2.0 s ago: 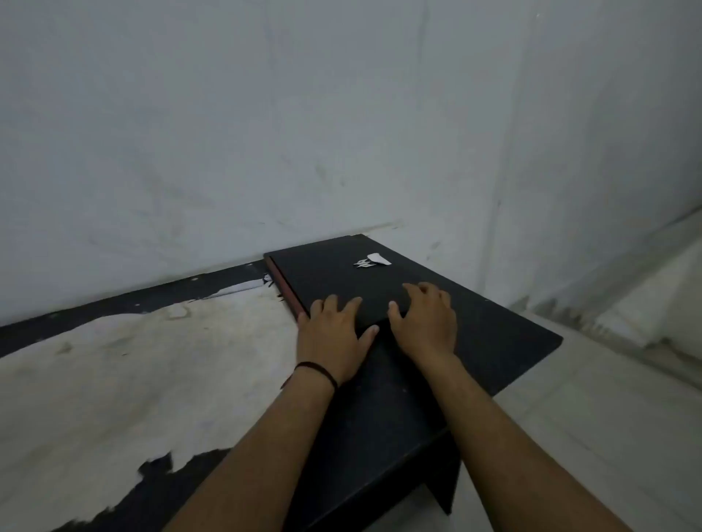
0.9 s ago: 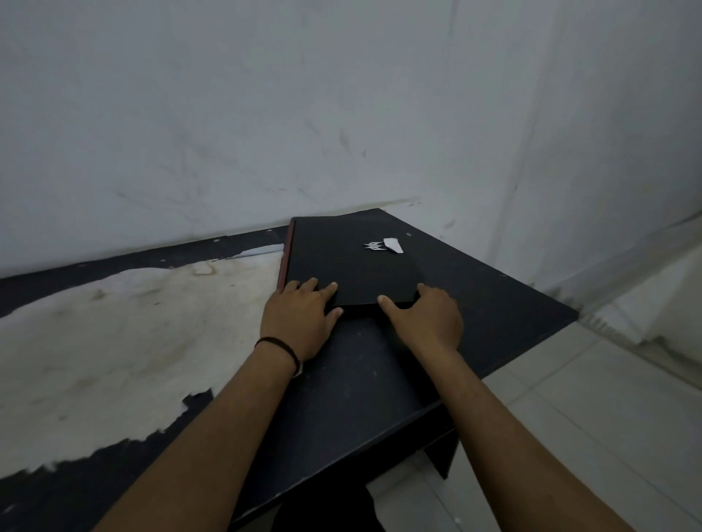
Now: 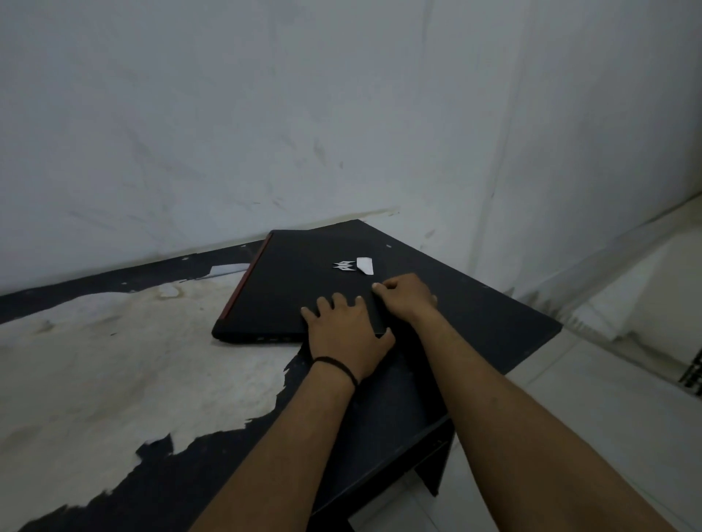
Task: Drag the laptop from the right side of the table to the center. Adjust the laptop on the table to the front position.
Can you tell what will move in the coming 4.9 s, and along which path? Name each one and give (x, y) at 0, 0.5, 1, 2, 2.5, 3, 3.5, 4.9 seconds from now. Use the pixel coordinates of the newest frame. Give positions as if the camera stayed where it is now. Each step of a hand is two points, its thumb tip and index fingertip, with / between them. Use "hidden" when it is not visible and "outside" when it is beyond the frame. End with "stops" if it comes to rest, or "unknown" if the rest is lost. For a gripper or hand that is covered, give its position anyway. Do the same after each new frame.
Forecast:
black laptop with white sticker: (311, 280) (267, 286) (266, 288) (267, 290) (265, 292) (249, 300) (248, 301) (246, 290)
left hand: (389, 332)/(357, 304) (315, 356)/(301, 313) (323, 339)/(271, 311) (344, 301)/(322, 294) (332, 317)/(311, 309) (276, 344)/(264, 311) (275, 344)/(242, 309) (238, 328)/(240, 291)
right hand: (373, 283)/(374, 295) (330, 300)/(349, 312) (331, 268)/(361, 255) (342, 246)/(360, 238) (350, 265)/(370, 255) (343, 301)/(362, 285) (336, 319)/(350, 283) (308, 277)/(305, 281)

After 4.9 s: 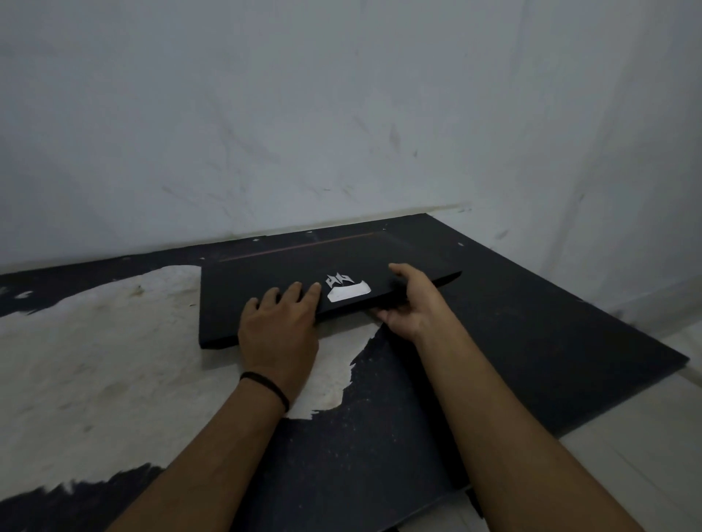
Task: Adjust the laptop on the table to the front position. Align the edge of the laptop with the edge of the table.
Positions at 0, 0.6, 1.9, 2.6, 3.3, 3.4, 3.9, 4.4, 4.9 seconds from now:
black laptop with white sticker: (316, 276) (320, 280) (129, 309) (115, 325) (125, 327) (126, 327) (120, 331) (120, 335) (128, 336)
left hand: (306, 314)/(310, 277) (332, 299)/(344, 335) (75, 344)/(95, 344) (11, 399)/(58, 426) outside outside outside outside outside
right hand: (380, 269)/(375, 273) (377, 277)/(367, 277) (196, 324)/(196, 321) (210, 341)/(193, 371) (206, 355)/(205, 378) (208, 359)/(205, 379) (215, 359)/(203, 380) (238, 323)/(270, 307) (232, 338)/(269, 316)

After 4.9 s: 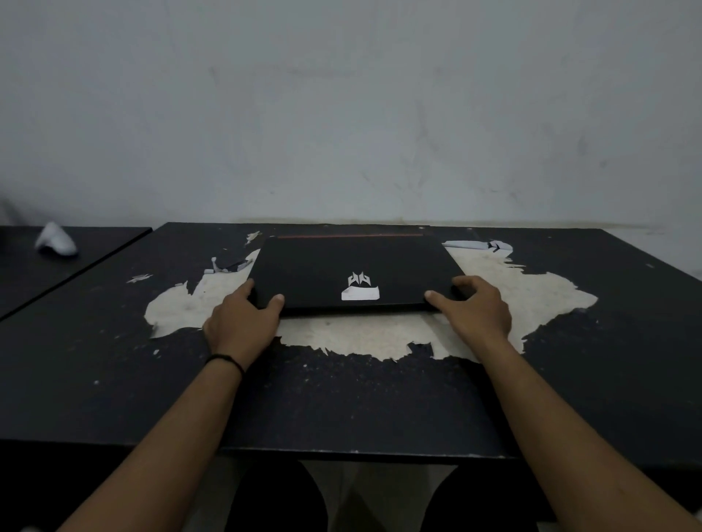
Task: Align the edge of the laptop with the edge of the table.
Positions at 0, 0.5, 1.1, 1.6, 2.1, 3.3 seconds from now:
black laptop with white sticker: (358, 271) (356, 279) (360, 310) (361, 321) (362, 340) (362, 345)
left hand: (280, 292)/(254, 281) (264, 310)/(243, 291) (254, 350)/(241, 332) (246, 355)/(227, 333) (229, 366)/(214, 352) (220, 379)/(218, 374)
right hand: (427, 291)/(451, 283) (457, 299)/(475, 304) (460, 355)/(488, 336) (485, 349)/(526, 360) (502, 362)/(551, 388) (517, 371)/(521, 376)

